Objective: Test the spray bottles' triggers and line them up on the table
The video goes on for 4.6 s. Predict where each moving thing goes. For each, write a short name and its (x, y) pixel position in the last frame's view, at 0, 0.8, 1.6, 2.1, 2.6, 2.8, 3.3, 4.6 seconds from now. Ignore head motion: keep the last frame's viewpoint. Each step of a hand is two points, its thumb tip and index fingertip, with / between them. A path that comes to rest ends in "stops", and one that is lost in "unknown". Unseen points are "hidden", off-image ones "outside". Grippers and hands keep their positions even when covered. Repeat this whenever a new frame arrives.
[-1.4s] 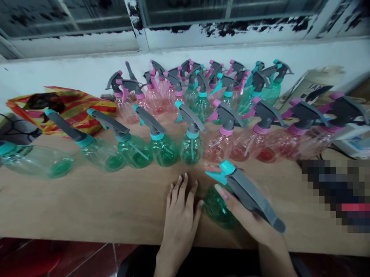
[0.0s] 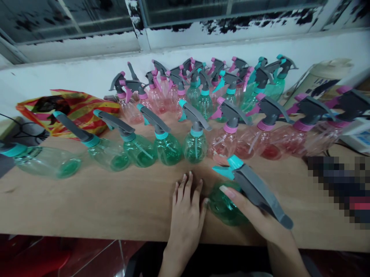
green spray bottle with grey and teal trigger head: (232, 197) (232, 197) (233, 196) (233, 196) (232, 198) (234, 197) (234, 200) (70, 174)
left hand: (201, 198)/(202, 181) (201, 198)/(202, 181) (201, 199)/(202, 182) (202, 199)/(202, 182) (202, 198)/(202, 182) (203, 199)/(202, 181) (229, 227)/(215, 189) (80, 181)/(61, 170)
right hand: (223, 190)/(216, 171) (224, 188)/(217, 170) (223, 187)/(219, 178) (224, 185)/(216, 170) (223, 185)/(220, 178) (221, 189)/(218, 169) (220, 189)/(220, 179) (45, 151)/(72, 139)

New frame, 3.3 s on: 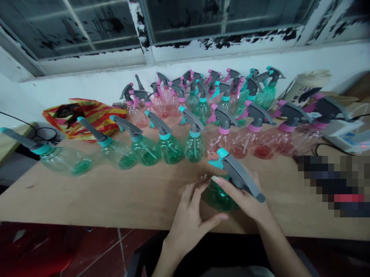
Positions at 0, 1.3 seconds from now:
green spray bottle with grey and teal trigger head: (224, 187) (85, 170)
left hand: (222, 213)/(210, 181) (93, 177)/(77, 167)
right hand: (213, 178)/(213, 171) (73, 148)/(91, 139)

